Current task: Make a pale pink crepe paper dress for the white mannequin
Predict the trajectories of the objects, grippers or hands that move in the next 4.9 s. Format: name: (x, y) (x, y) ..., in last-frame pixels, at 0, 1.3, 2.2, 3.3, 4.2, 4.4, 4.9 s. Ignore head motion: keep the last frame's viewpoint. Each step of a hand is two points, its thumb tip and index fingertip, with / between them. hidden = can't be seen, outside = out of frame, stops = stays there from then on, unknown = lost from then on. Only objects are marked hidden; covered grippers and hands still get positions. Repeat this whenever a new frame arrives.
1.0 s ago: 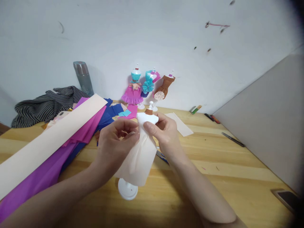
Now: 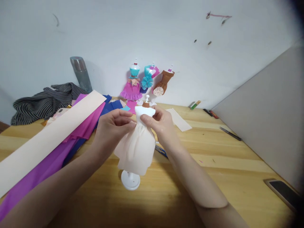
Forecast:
white mannequin with pale pink paper skirt: (142, 130) (149, 131) (141, 138) (140, 141) stops
left hand: (138, 125)/(132, 118) (134, 134)/(149, 116) (132, 131)/(148, 125) (130, 133)/(145, 117) (134, 134)/(146, 120) (132, 133)/(145, 117) (131, 136)/(143, 120)
right hand: (140, 115)/(144, 115) (160, 150)/(155, 128) (162, 155)/(151, 127) (159, 162)/(146, 134) (167, 152)/(150, 134) (168, 151)/(150, 132) (158, 162)/(143, 142)

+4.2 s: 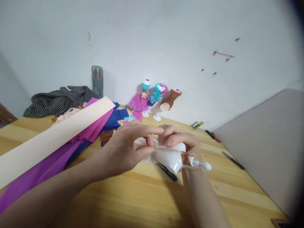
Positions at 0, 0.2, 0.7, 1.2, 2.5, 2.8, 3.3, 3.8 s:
white mannequin with pale pink paper skirt: (158, 152) (158, 151) (155, 152) (156, 152) (155, 153) (154, 151) (150, 152) (154, 146)
left hand: (151, 144)/(165, 133) (147, 143)/(164, 130) (144, 146)/(158, 132) (147, 141)/(151, 145) (146, 143)/(142, 156) (143, 139)/(142, 147) (141, 145)/(144, 151) (162, 141)/(152, 141)
right hand: (184, 167)/(168, 146) (185, 166)/(168, 145) (175, 176)/(161, 153) (178, 173)/(162, 150) (172, 169)/(160, 149) (168, 170)/(158, 146) (164, 169)/(154, 142) (169, 124)/(151, 125)

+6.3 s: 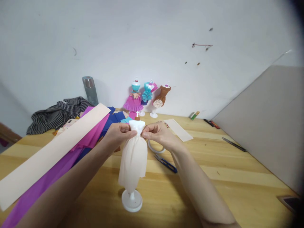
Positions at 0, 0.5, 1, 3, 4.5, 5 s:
white mannequin with pale pink paper skirt: (136, 144) (140, 147) (142, 147) (150, 181) (143, 151) (148, 158)
short pale pink crepe paper rectangle: (179, 130) (179, 130) (179, 130) (179, 127) (185, 122) (172, 120)
left hand: (140, 134)/(134, 136) (144, 135)/(141, 138) (144, 139)/(142, 142) (159, 199)/(158, 176) (147, 138)/(147, 145) (158, 156)/(158, 148)
right hand: (139, 136)/(145, 139) (143, 128)/(145, 135) (142, 129)/(146, 135) (184, 133)/(187, 131) (186, 121)/(187, 117) (185, 125)/(183, 107)

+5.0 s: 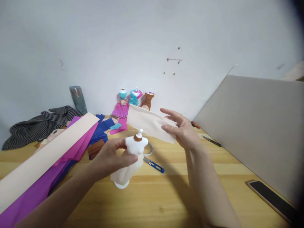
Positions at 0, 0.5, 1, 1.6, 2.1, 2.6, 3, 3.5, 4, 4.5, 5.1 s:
white mannequin with pale pink paper skirt: (132, 160) (123, 159) (126, 163) (130, 141) (132, 143) (131, 157) stops
short pale pink crepe paper rectangle: (151, 124) (146, 134) (156, 145) (158, 139) (164, 142) (229, 170) (187, 175) (130, 161) (151, 151) (137, 138) (133, 139)
left hand: (137, 156)/(139, 149) (128, 157)/(130, 147) (133, 162)/(133, 139) (134, 138)/(133, 120) (133, 138)/(133, 118) (129, 145)/(134, 133) (151, 164)/(149, 145) (130, 139)/(129, 134) (108, 121)/(128, 134) (122, 149)/(122, 141) (116, 137)/(114, 140)
right hand: (161, 127)/(161, 111) (158, 134)/(155, 120) (162, 143)/(158, 128) (162, 134)/(159, 133) (204, 127)/(171, 132) (295, 144)/(235, 159) (214, 124)/(195, 148) (165, 154)/(169, 133) (170, 131)/(167, 129) (159, 137)/(155, 125) (155, 135)/(155, 136)

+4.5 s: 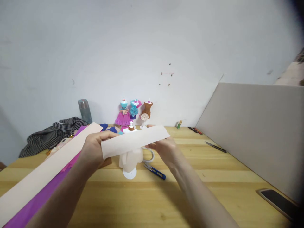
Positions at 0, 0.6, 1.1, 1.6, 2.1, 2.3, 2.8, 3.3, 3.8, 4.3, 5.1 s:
short pale pink crepe paper rectangle: (135, 141) (132, 142) (130, 141) (128, 143) (129, 143) (128, 143) (129, 142) (128, 144) (127, 144) (129, 157) (128, 216)
left hand: (121, 149)/(121, 143) (117, 140)/(115, 143) (114, 139)/(117, 137) (110, 138)/(113, 135) (112, 138)/(117, 129) (114, 139)/(118, 129) (112, 138)/(117, 134) (112, 141)/(113, 140) (112, 141)/(113, 140) (108, 154)/(111, 156) (102, 215)/(108, 223)
right hand: (153, 139)/(150, 129) (149, 137)/(151, 138) (150, 134)/(149, 137) (151, 136)/(150, 134) (152, 140)/(151, 138) (150, 142)/(148, 131) (152, 136)/(150, 133) (149, 139)/(148, 139) (147, 140)/(147, 140) (161, 153)/(156, 153) (157, 212)/(153, 217)

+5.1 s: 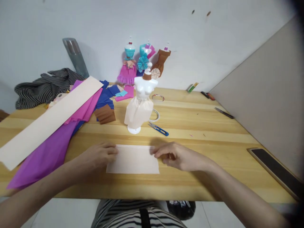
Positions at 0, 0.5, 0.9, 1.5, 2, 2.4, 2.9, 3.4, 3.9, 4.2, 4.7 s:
short pale pink crepe paper rectangle: (133, 159) (134, 155) (136, 155) (136, 155) (136, 156) (136, 161) (136, 163) (137, 163) (138, 163) (139, 164) (136, 163)
left hand: (109, 157)/(115, 162) (125, 144)/(124, 145) (128, 142)/(127, 145) (130, 142)/(128, 144) (128, 144)/(125, 148) (127, 150)/(125, 153) (125, 155)/(125, 156) (122, 156)/(128, 153) (127, 165)/(137, 153) (131, 188)/(139, 153) (123, 189)/(133, 153)
right hand: (160, 158)/(156, 161) (147, 144)/(145, 147) (145, 145)/(146, 147) (145, 143)/(148, 149) (145, 146)/(142, 144) (146, 149)/(142, 148) (146, 154)/(143, 151) (147, 158)/(141, 151) (150, 161)/(143, 150) (149, 167)/(141, 149) (150, 178)/(141, 154)

